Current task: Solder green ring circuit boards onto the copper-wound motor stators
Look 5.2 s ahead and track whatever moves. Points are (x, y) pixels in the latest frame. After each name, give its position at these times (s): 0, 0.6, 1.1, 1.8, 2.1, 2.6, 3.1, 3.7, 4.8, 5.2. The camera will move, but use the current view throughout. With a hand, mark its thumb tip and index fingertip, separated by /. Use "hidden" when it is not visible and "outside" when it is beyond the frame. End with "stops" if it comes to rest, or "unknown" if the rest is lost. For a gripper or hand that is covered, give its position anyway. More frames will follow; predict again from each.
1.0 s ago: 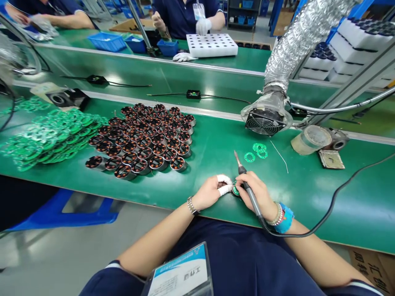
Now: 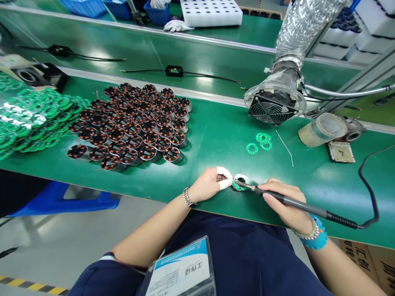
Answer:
soldering iron: (283, 199) (257, 187) (260, 191) (272, 194) (290, 207) (286, 206) (262, 191) (258, 191) (262, 195) (287, 216)
left hand: (234, 184)/(232, 183) (229, 184)/(231, 182) (241, 189)/(236, 189) (240, 189)/(234, 187) (238, 189)/(234, 188) (236, 189)/(233, 188) (237, 189)/(233, 188) (226, 194)/(227, 196) (239, 190)/(234, 190) (238, 191)/(233, 191)
right hand: (265, 195)/(258, 192) (244, 189)/(238, 176) (245, 191)/(243, 179) (257, 189)/(253, 184) (271, 202)/(264, 196) (267, 201)/(259, 197) (251, 194)/(244, 183) (244, 191)/(244, 178) (249, 190)/(245, 186) (269, 208)/(261, 202)

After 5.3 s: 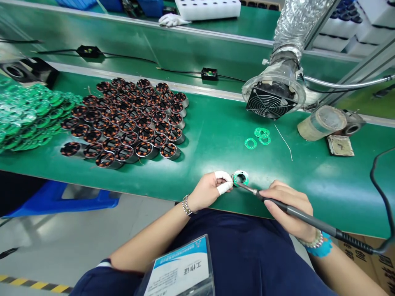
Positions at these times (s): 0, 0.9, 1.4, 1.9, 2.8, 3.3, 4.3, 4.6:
soldering iron: (286, 208) (303, 202) (328, 166) (258, 183) (257, 185) (257, 186) (256, 183) (256, 183)
left hand: (236, 186)/(232, 186) (234, 186)/(232, 186) (235, 188)/(232, 186) (232, 183)/(230, 181) (232, 181)/(232, 186) (231, 180)/(229, 183) (229, 175)/(229, 183) (224, 179)/(228, 176)
right hand: (267, 201)/(259, 197) (283, 194)/(277, 188) (305, 154)/(305, 146) (242, 185)/(243, 171) (242, 185)/(242, 173) (242, 185)/(242, 174) (240, 184)/(240, 170) (240, 184)/(239, 170)

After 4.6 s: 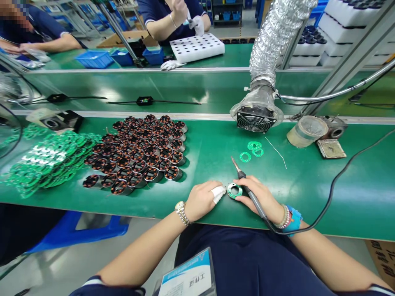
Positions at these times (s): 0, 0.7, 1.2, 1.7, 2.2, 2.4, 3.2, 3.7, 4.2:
soldering iron: (251, 194) (251, 195) (251, 192) (249, 198) (248, 197) (249, 197) (248, 197) (279, 183) (312, 157)
motor stator with green ring board: (235, 191) (235, 191) (236, 191) (234, 193) (233, 193) (233, 193) (234, 194) (235, 191) (217, 102)
left hand: (222, 194)/(226, 191) (230, 190)/(226, 193) (228, 187)/(228, 190) (225, 189)/(226, 197) (226, 192)/(225, 194) (227, 189)/(225, 195) (235, 189)/(229, 185) (239, 199)/(238, 181) (221, 106)/(212, 101)
right hand: (237, 197)/(234, 184) (237, 197)/(235, 184) (238, 198)/(235, 184) (237, 199)/(233, 187) (236, 199)/(232, 187) (236, 199)/(232, 187) (235, 200)/(232, 188) (265, 181)/(265, 170) (301, 152)/(301, 146)

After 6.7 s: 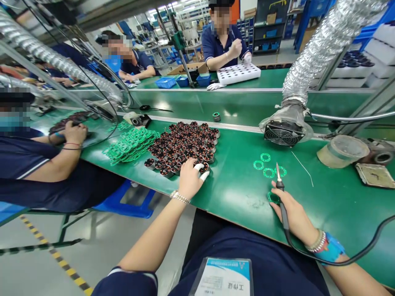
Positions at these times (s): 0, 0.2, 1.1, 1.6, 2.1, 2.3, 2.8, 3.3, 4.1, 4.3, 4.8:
soldering iron: (282, 204) (281, 206) (272, 206) (302, 213) (303, 213) (303, 212) (303, 213) (303, 212) (306, 212) (306, 212) (310, 213)
copper-wound motor stator: (201, 169) (211, 172) (242, 204) (243, 202) stops
green ring circuit board: (273, 197) (272, 198) (260, 199) (264, 200) stops
left hand: (206, 172)/(203, 167) (215, 177)/(215, 174) (244, 215)/(244, 198) (243, 210)/(248, 197) stops
right hand: (274, 204)/(271, 191) (272, 205)/(269, 193) (260, 202)/(257, 193) (284, 207)/(280, 201) (286, 210)/(281, 206) (286, 211)/(280, 206) (285, 211)/(281, 206) (286, 210)/(281, 206) (289, 210)/(284, 205) (289, 210)/(286, 203) (293, 208)/(288, 200)

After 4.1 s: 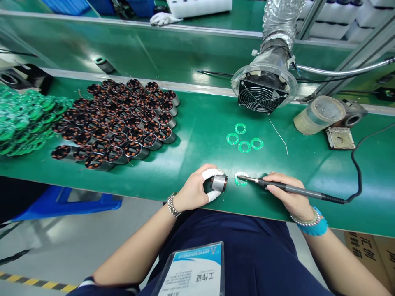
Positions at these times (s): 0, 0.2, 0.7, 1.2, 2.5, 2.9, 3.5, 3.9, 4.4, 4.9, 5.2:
soldering iron: (285, 187) (285, 186) (289, 188) (273, 186) (237, 178) (241, 175) (253, 172) (251, 170) (249, 177) (245, 184) (246, 185)
copper-wound motor stator: (219, 183) (219, 183) (219, 183) (226, 182) (225, 181) (226, 181) (227, 181) (227, 182) stops
green ring circuit board: (241, 178) (241, 178) (241, 178) (251, 181) (226, 177) (227, 178) (228, 178) stops
left hand: (217, 190)/(224, 176) (217, 190)/(224, 176) (218, 191)/(225, 176) (223, 195)/(225, 163) (229, 187)/(224, 170) (224, 191)/(220, 169) (226, 188)/(227, 168) (228, 188)/(229, 171) (228, 188)/(230, 171) (228, 190)/(228, 171) (215, 180)/(216, 181)
right hand: (267, 186)/(262, 182) (267, 186)/(264, 180) (271, 184)/(267, 176) (261, 181)/(253, 174) (220, 190)/(220, 171) (223, 190)/(223, 168) (236, 175)/(234, 161) (236, 170)/(234, 160) (242, 175)/(232, 167) (234, 184)/(227, 175) (232, 184)/(227, 175)

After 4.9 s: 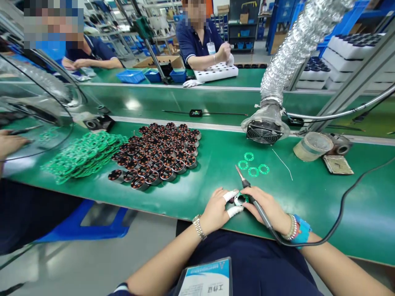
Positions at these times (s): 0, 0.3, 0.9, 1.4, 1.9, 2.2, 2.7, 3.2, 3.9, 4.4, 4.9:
soldering iron: (255, 202) (256, 203) (250, 200) (249, 200) (264, 204) (274, 212) (273, 213) (254, 202) (252, 203) (253, 205) (251, 201)
left hand: (241, 209)/(240, 193) (230, 200)/(230, 201) (238, 200)/(235, 200) (238, 199)/(234, 200) (237, 199)/(234, 200) (235, 198)/(233, 199) (235, 198)/(233, 199) (235, 197)/(233, 199) (232, 225)/(233, 227) (231, 203)/(232, 203) (238, 202)/(234, 199)
right hand: (246, 203)/(240, 195) (244, 203)/(240, 194) (240, 197)/(234, 192) (240, 198)/(234, 190) (248, 201)/(245, 195) (260, 210)/(253, 202) (259, 211)/(251, 205) (244, 206)/(237, 195) (241, 207)/(239, 194) (240, 207)/(239, 194) (241, 198)/(236, 192)

